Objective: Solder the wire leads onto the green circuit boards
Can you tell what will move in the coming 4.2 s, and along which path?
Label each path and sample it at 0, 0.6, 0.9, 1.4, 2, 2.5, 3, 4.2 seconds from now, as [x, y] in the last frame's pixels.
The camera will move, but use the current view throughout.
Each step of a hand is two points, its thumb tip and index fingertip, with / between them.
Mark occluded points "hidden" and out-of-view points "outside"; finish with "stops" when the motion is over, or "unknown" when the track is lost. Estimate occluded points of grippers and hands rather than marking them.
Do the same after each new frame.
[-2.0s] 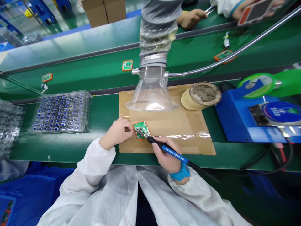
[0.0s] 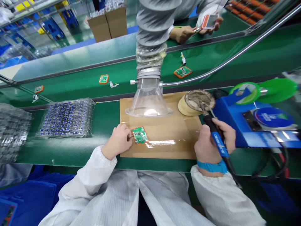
blue and black soldering iron: [217, 139] [202, 150] [200, 148] [201, 150] [193, 150] [192, 150] [165, 145] [157, 145]
green circuit board in orange case: [140, 135] [117, 78] [69, 80] stops
green circuit board in orange case: [103, 79] [103, 79] [95, 76] [113, 95] [136, 125] [140, 125] [141, 131] [141, 136]
left hand: [130, 138]/[129, 139] [105, 84]/[106, 85] [105, 85]/[102, 83] [106, 102]/[104, 104] [134, 121]/[129, 123] [135, 124]/[136, 123] [139, 134]/[140, 127] [71, 109]/[72, 110]
right hand: [200, 125]/[206, 118] [187, 139]/[190, 135] [188, 138]/[190, 134] [186, 139]/[189, 135] [179, 139]/[181, 135] [178, 139]/[179, 135] [155, 139]/[157, 129] [147, 141]/[148, 131]

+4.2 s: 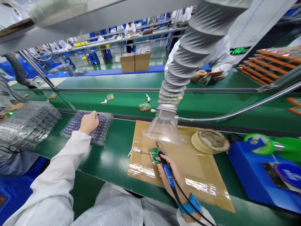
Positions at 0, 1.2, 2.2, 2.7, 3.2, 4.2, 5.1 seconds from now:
blue and black soldering iron: [167, 172] [175, 172] [185, 180] [185, 180] [185, 181] [194, 185] hidden
green circuit board in orange case: [155, 156] [157, 153] [157, 156] [157, 156] [157, 156] [156, 156] [131, 119]
left hand: [97, 118]/[97, 118] [155, 159]/[154, 162] [147, 155]/[146, 158] [148, 155]/[146, 159] [147, 155]/[146, 158] [147, 154]/[145, 157] [130, 118]/[126, 119]
right hand: [158, 165]/[160, 155] [161, 162]/[165, 156] [170, 169]/[170, 167] [169, 169]/[170, 168] [169, 170]/[170, 168] [179, 172]/[179, 170] unknown

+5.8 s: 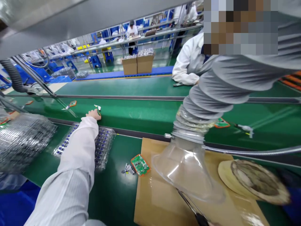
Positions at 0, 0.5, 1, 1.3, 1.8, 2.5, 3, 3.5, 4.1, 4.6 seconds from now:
green circuit board in orange case: [97, 113] [104, 138] outside outside outside outside outside outside outside outside
small blue component: hidden hidden hidden hidden [91, 136] [135, 184] hidden hidden hidden hidden
left hand: [102, 119]/[99, 113] [102, 131]/[108, 126] outside/[184, 214] [144, 201]/[148, 195] [90, 139]/[93, 136] [134, 179]/[131, 179] outside outside [170, 205]/[171, 212] [167, 211]/[168, 217]

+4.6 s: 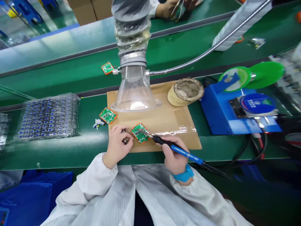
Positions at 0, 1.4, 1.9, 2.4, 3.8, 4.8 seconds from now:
blue and black soldering iron: [178, 149] [182, 151] [207, 137] [198, 142] [189, 143] [164, 134]
green circuit board in orange case: [108, 116] [108, 116] [108, 116] [108, 116] [108, 116] [134, 131]
green circuit board in orange case: [140, 133] [140, 132] [140, 133] [86, 93] [51, 73] [51, 73]
green circuit board in orange case: [108, 68] [108, 68] [108, 68] [108, 68] [144, 122] [158, 113]
left hand: [131, 137]/[132, 140] [132, 138]/[132, 141] [131, 142]/[131, 143] [91, 95]/[87, 97] [141, 134]/[143, 132] [118, 133]/[124, 131]
right hand: [163, 143]/[162, 140] [167, 147]/[166, 144] [193, 128]/[198, 122] [183, 132]/[190, 127] [175, 134]/[181, 129] [157, 128]/[160, 118]

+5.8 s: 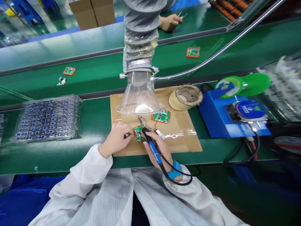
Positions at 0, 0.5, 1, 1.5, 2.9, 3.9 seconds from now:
blue and black soldering iron: [153, 148] [174, 157] [169, 159] [166, 163] [168, 164] [177, 155]
right hand: [144, 143]/[145, 134] [161, 152]/[161, 148] [156, 152]/[156, 148] [153, 153]/[153, 149] [154, 154]/[154, 150] [164, 149]/[166, 144]

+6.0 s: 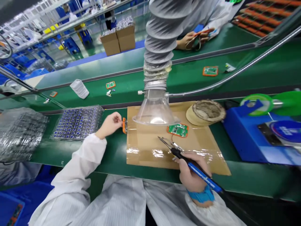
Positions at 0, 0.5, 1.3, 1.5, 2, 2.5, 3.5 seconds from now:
blue and black soldering iron: [194, 168] [180, 159] [201, 158] [197, 157] [201, 158] [201, 159] [181, 159]
green circuit board in orange case: [124, 126] [145, 132] [146, 134] [146, 136] [123, 138] [129, 138] [144, 144]
left hand: [123, 123]/[119, 121] [133, 133]/[138, 135] [145, 145]/[144, 134] [149, 145]/[147, 134] [116, 132]/[131, 135] [122, 132]/[138, 135] [146, 151]/[147, 141]
right hand: [179, 158]/[181, 155] [168, 150]/[168, 148] [186, 150]/[185, 145] [184, 149]/[184, 144] [185, 149]/[186, 144] [184, 150]/[186, 145] [166, 151]/[169, 142]

